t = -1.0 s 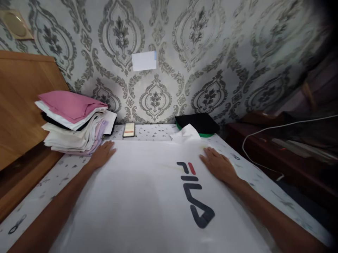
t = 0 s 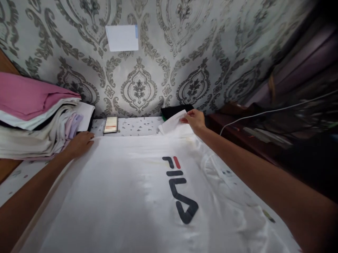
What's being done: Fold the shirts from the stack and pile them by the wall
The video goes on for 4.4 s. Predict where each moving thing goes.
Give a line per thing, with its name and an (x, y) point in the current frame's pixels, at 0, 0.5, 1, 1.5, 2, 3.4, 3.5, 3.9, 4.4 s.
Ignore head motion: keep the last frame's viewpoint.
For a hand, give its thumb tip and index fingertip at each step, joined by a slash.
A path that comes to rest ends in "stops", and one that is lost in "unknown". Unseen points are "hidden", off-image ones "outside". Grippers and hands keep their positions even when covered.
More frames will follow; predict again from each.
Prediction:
white FILA T-shirt: (151, 193) (144, 208) (144, 214) (147, 232) (147, 232) (147, 232) (147, 232) (144, 235) (152, 234)
left hand: (92, 140)/(93, 140) (71, 166)/(73, 165) (65, 174)/(70, 172) (99, 161)/(100, 149) (108, 176)/(110, 168) (98, 165)/(101, 153) (116, 174)/(120, 163) (171, 194)/(175, 200) (179, 195)/(174, 197)
right hand: (182, 115)/(184, 114) (227, 174)/(232, 172) (244, 210)/(228, 200) (185, 154)/(185, 145) (184, 194)/(179, 182) (197, 162)/(194, 153) (203, 165)/(196, 157) (204, 171)/(200, 160) (207, 163)/(201, 152)

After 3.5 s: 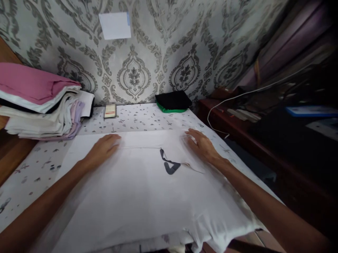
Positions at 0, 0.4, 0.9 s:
left hand: (118, 144)/(121, 138) (160, 156)/(164, 161) (165, 154)/(163, 158)

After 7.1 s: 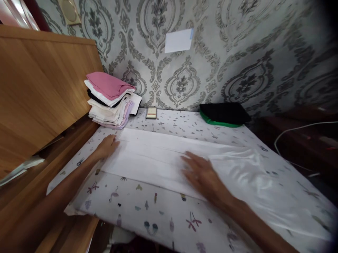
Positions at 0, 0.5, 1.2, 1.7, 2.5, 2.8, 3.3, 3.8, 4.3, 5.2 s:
white FILA T-shirt: (177, 160) (183, 163) (199, 168) (208, 174) (212, 173) (211, 173) (206, 175) (205, 173) (208, 175) (208, 175)
right hand: (183, 171)/(180, 159) (112, 169)/(110, 167) (166, 178)/(166, 172) (183, 169)/(180, 169) (188, 177)/(184, 171) (185, 178)/(182, 172) (194, 148)/(194, 146) (190, 141)/(187, 138) (166, 164)/(170, 150) (174, 150)/(174, 141)

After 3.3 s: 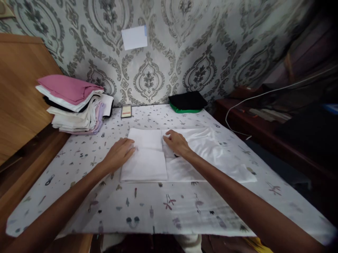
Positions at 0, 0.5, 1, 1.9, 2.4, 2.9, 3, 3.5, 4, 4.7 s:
white FILA T-shirt: (174, 158) (175, 156) (175, 157) (175, 157) (175, 157) (175, 157) (174, 156) (192, 157) (197, 154) (213, 152)
left hand: (134, 148)/(134, 145) (143, 147)/(138, 135) (141, 141)/(139, 133) (147, 183)/(154, 168) (159, 205)/(172, 192) (129, 144)/(126, 143) (133, 146)/(128, 145) (192, 133)/(189, 128) (195, 165)/(193, 150) (224, 174)/(218, 157)
right hand: (164, 137)/(165, 135) (161, 131)/(159, 129) (142, 158)/(146, 144) (148, 143)/(149, 134) (149, 141)/(149, 134) (144, 151)/(146, 141) (146, 148)/(147, 140) (195, 127)/(180, 130) unknown

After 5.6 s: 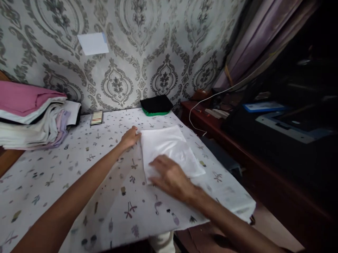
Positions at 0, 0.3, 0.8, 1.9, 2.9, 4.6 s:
white FILA T-shirt: (168, 151) (168, 151) (166, 153) (166, 153) (168, 153) (158, 104)
left hand: (141, 134)/(139, 130) (140, 134)/(142, 129) (160, 151)/(162, 141) (165, 170)/(163, 148) (156, 166)/(153, 157) (145, 104)/(143, 103)
right hand: (154, 171)/(152, 163) (153, 179)/(148, 184) (181, 162)/(184, 159) (164, 142)/(166, 134) (167, 133)/(164, 130) (172, 105)/(172, 103)

